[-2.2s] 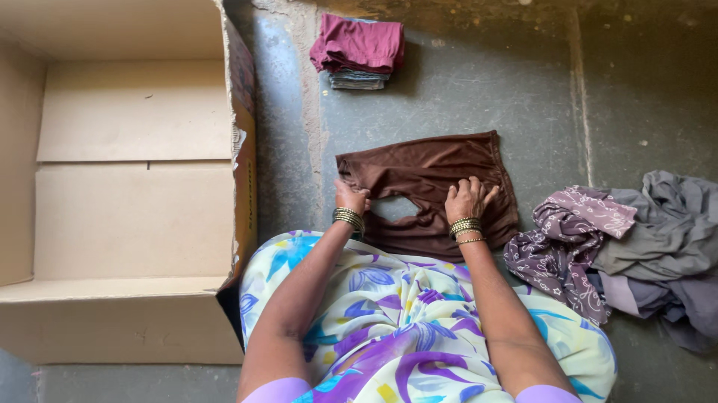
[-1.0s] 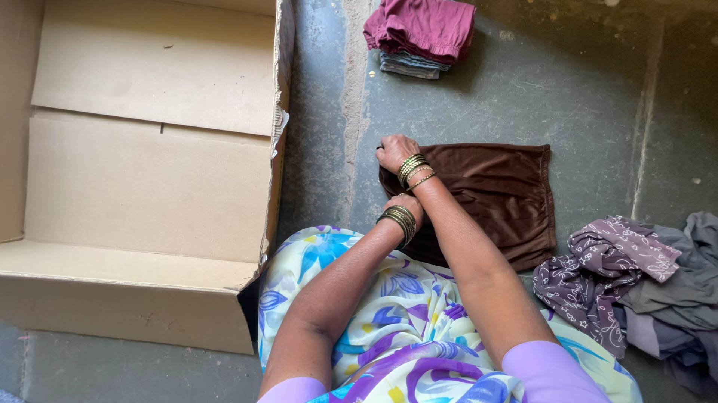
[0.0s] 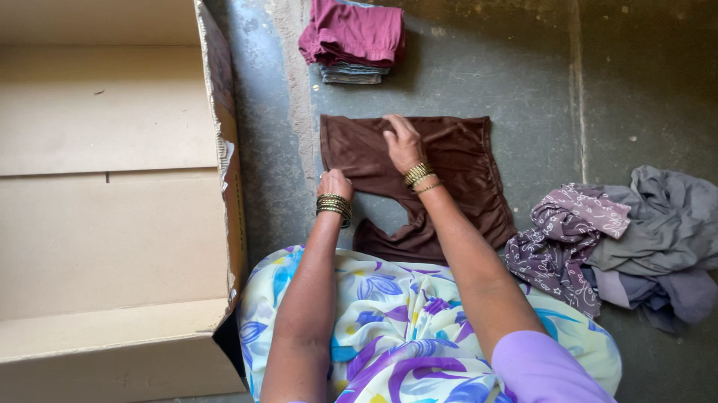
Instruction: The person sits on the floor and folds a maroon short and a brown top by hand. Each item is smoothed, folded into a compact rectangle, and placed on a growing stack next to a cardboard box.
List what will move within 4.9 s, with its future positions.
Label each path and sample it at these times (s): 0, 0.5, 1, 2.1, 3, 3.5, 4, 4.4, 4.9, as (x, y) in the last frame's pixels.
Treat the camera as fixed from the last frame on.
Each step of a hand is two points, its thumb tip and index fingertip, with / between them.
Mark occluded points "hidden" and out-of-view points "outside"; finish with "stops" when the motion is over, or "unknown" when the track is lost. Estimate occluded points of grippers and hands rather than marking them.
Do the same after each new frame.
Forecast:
left hand: (341, 177)/(338, 180) (335, 180)/(332, 179) (335, 171)/(329, 170) (389, 194)/(356, 155) (379, 184)/(356, 152) unknown
right hand: (388, 134)/(387, 117) (457, 146)/(476, 123) (413, 180)/(430, 149) (660, 142)/(682, 151) (492, 138)/(492, 116) (494, 129)/(498, 127) (506, 123)/(511, 116) (497, 129)/(509, 110) (427, 161)/(441, 133)

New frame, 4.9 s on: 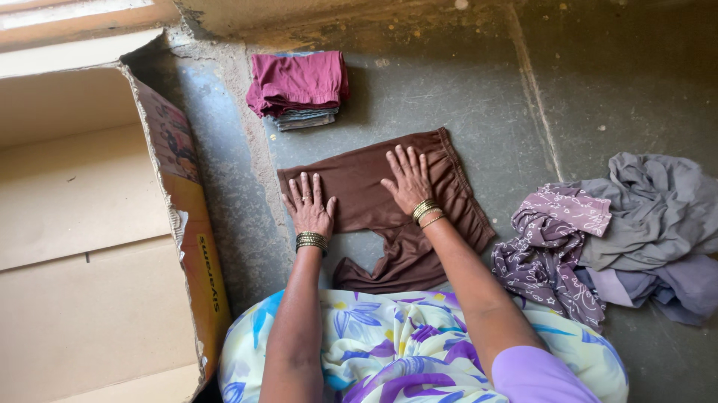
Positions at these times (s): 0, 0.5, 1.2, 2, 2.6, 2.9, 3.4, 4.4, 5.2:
brown shorts: (390, 207) (391, 199) (396, 201) (391, 204) (392, 202) (393, 204) (387, 204) (389, 205) (364, 180)
left hand: (333, 198)/(314, 175) (332, 186)/(310, 162) (351, 193)/(334, 167) (342, 261)/(340, 254) (339, 251)/(318, 252) (336, 261)/(329, 260) (331, 253)/(309, 231) (329, 262)/(339, 258) (281, 199)/(279, 198)
right hand: (383, 182)/(391, 153) (406, 142)/(416, 116) (425, 186)/(445, 158) (446, 226)/(449, 211) (474, 234)/(489, 223) (478, 225)/(487, 226) (490, 217)/(499, 210) (491, 222)/(485, 210) (435, 152)/(438, 134)

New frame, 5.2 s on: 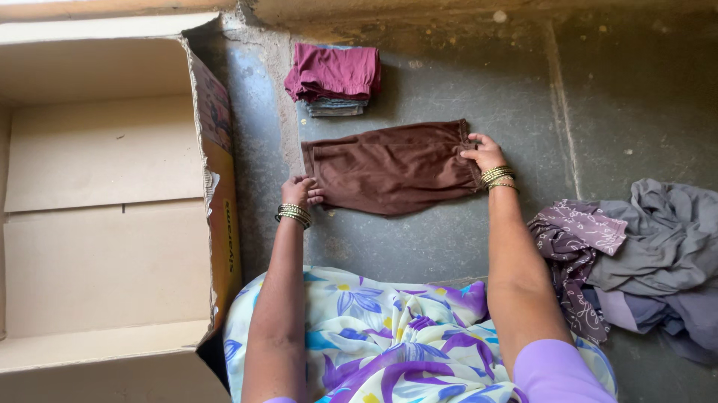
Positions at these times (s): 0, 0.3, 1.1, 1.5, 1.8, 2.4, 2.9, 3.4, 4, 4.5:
brown shorts: (390, 168) (397, 172) (409, 205) (412, 216) (415, 214) (411, 215) (409, 217) (412, 218) stops
left hand: (312, 176)/(309, 175) (321, 193)/(302, 190) (329, 214)/(329, 199) (339, 194)/(347, 179) (348, 198)/(357, 183) (359, 202)/(363, 190) (382, 220)/(396, 186) (373, 214)/(373, 199) (349, 190)/(353, 183) (346, 188)/(347, 183)
right hand: (462, 150)/(467, 133) (468, 168)/(476, 149) (480, 205)/(486, 190) (481, 214)/(482, 202) (484, 214)/(479, 204) (498, 231)/(492, 226) (502, 220)/(498, 217) (507, 221)/(504, 218) (507, 219)/(506, 212) (509, 213)/(509, 202)

